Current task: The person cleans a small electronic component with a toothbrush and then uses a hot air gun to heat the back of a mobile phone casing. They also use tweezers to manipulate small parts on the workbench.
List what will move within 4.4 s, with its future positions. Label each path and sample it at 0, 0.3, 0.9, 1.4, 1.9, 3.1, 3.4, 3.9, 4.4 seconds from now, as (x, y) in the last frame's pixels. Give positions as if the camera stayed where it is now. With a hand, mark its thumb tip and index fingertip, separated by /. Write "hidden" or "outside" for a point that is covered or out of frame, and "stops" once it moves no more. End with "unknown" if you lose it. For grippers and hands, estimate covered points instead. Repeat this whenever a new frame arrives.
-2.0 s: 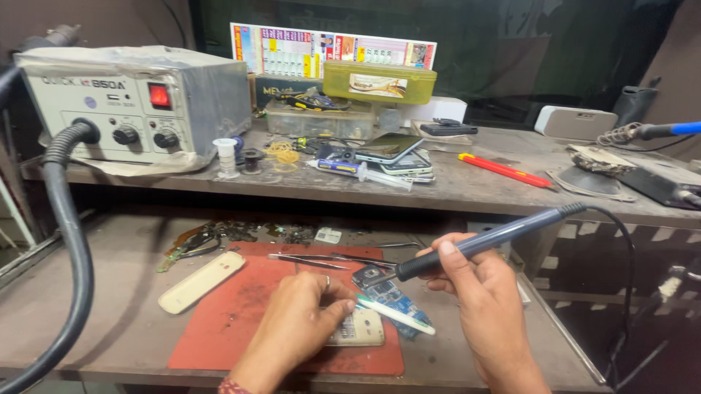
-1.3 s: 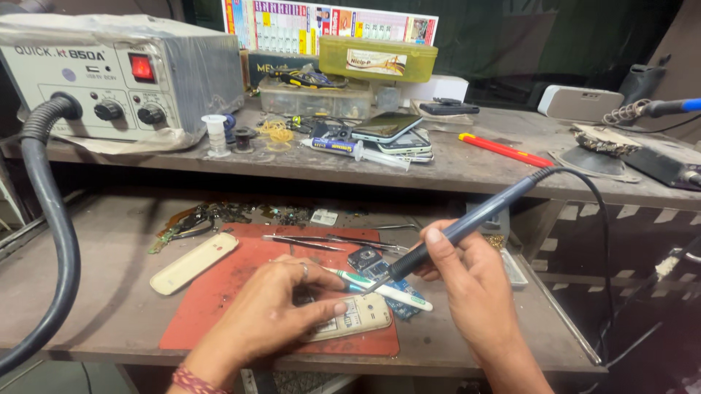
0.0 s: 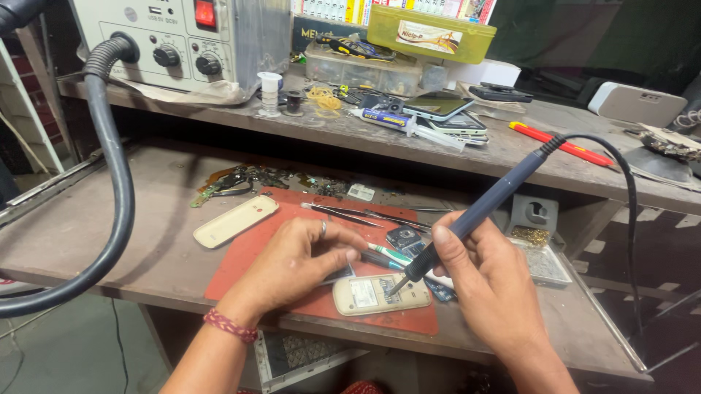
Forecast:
dark blue soldering iron: (473, 217) (469, 218) (459, 215) (446, 208) (442, 205) (526, 199) (625, 201) (610, 199) (585, 228)
left hand: (352, 256)/(362, 248) (347, 235)/(351, 225) (344, 239)/(351, 234) (343, 241)/(352, 234) (343, 240)/(353, 233) (342, 242)/(348, 234) (338, 242)/(348, 230) (343, 242)/(347, 230) (345, 241)/(351, 229)
right hand: (438, 230)/(435, 234) (432, 233)/(434, 236) (423, 233)/(429, 236) (409, 234)/(415, 224) (402, 241)/(409, 226) (485, 209)/(478, 208) (565, 210)/(576, 208) (569, 203)/(585, 199) (539, 222)/(559, 229)

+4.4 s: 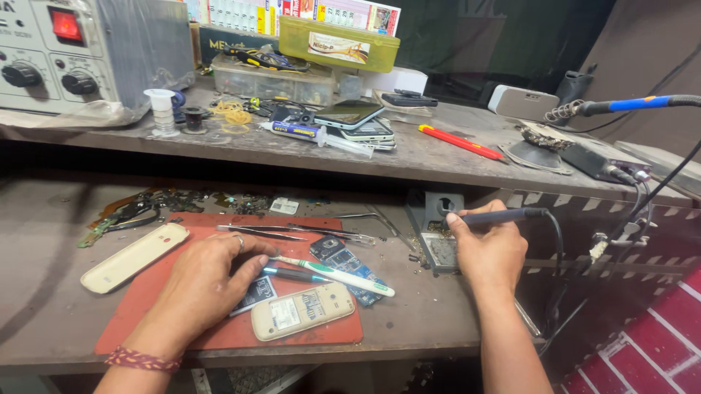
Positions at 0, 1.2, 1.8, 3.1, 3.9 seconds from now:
dark blue soldering iron: (487, 218) (484, 230) (497, 225) (528, 214) (527, 212)
right hand: (451, 217)/(468, 221) (451, 227)/(465, 225) (458, 223)/(470, 222) (483, 210)/(525, 192) (486, 211)/(520, 207)

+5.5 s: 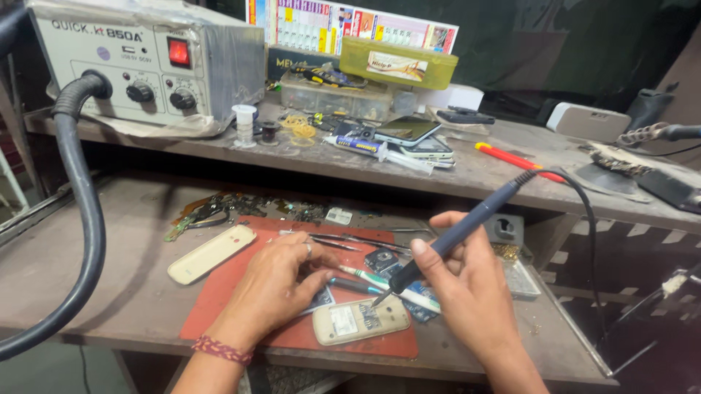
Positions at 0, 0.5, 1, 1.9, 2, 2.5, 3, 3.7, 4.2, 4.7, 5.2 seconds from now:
dark blue soldering iron: (452, 238) (427, 237) (417, 237) (417, 234) (416, 232) (419, 232) (419, 236) (416, 226) (413, 224) (410, 225) (414, 234)
left hand: (326, 276)/(333, 265) (336, 290)/(335, 276) stops
right hand: (418, 245)/(437, 224) (392, 248)/(413, 225) (381, 249)/(403, 225) (379, 257)/(399, 239) (376, 254)/(398, 239) (381, 253)/(395, 239) (382, 257)/(393, 246) (378, 247)/(393, 246) (376, 250)/(388, 247) (371, 255)/(386, 249) (382, 263)/(387, 244)

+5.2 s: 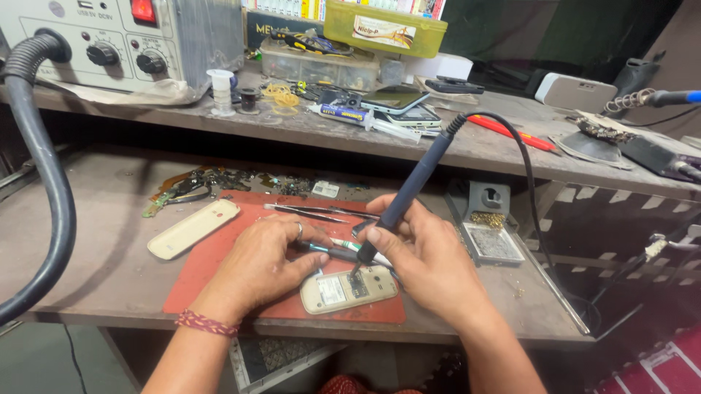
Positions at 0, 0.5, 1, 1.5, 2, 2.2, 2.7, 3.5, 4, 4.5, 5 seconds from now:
dark blue soldering iron: (402, 202) (409, 205) (421, 204) (410, 206) (407, 206) (409, 206) (427, 215) (418, 217) stops
right hand: (370, 232)/(374, 214) (370, 228)/(376, 219) (375, 232)/(379, 223) (368, 242)/(374, 229) (358, 239)/(374, 233) (363, 240)/(373, 234) (382, 247)/(376, 223) (379, 252)/(376, 230) (376, 254)/(374, 233) stops

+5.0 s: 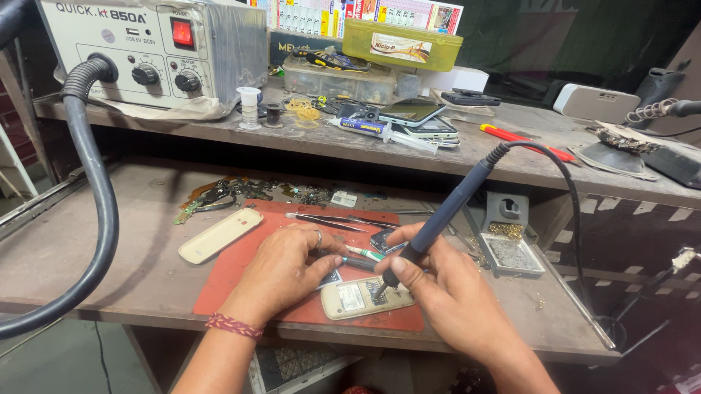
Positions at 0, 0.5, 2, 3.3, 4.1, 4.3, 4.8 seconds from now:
dark blue soldering iron: (436, 223) (434, 226) (435, 223) (595, 161) (560, 202) (559, 203) (553, 206)
left hand: (336, 262)/(342, 252) (336, 263)/(343, 252) (336, 263)/(342, 253) (383, 205)/(387, 196) (435, 229)/(439, 213) (439, 233)/(443, 217) (417, 239)/(422, 222)
right hand: (397, 264)/(389, 238) (396, 262)/(391, 242) (398, 263)/(393, 243) (522, 177)/(532, 170) (511, 192)/(540, 188) (532, 182)/(544, 196) (507, 208)/(540, 205)

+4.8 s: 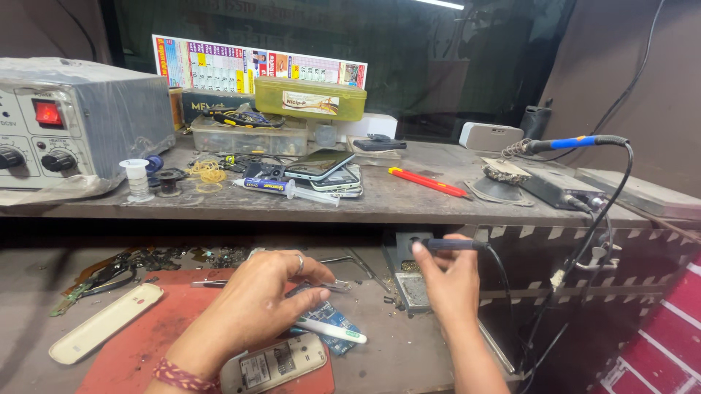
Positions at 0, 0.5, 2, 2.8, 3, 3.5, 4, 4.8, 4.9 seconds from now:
cream mobile phone body: (274, 364) (274, 364) (275, 367) (271, 371) (272, 370) (258, 379) (274, 369) (280, 369) (282, 364)
black phone battery: (216, 356) (216, 356) (292, 337) (267, 367) (269, 367) (255, 375) (262, 372) (269, 371) (272, 364)
white and green toothbrush: (313, 325) (313, 325) (313, 325) (313, 325) (313, 325) (313, 325) (302, 323) (292, 322) (292, 322)
left hand: (323, 297)/(329, 276) (259, 302)/(267, 282) outside/(264, 329) outside/(263, 318) outside/(259, 332) outside/(257, 332) (260, 365)/(266, 329) (272, 365)/(269, 335) (273, 373)/(272, 337)
right hand: (416, 246)/(447, 239) (348, 287)/(358, 279) (302, 317)/(296, 323) (280, 344)/(280, 333) (281, 351)/(284, 334) (268, 369)/(264, 351) (305, 334)/(308, 317) (299, 358)/(301, 339) (298, 356)/(304, 330)

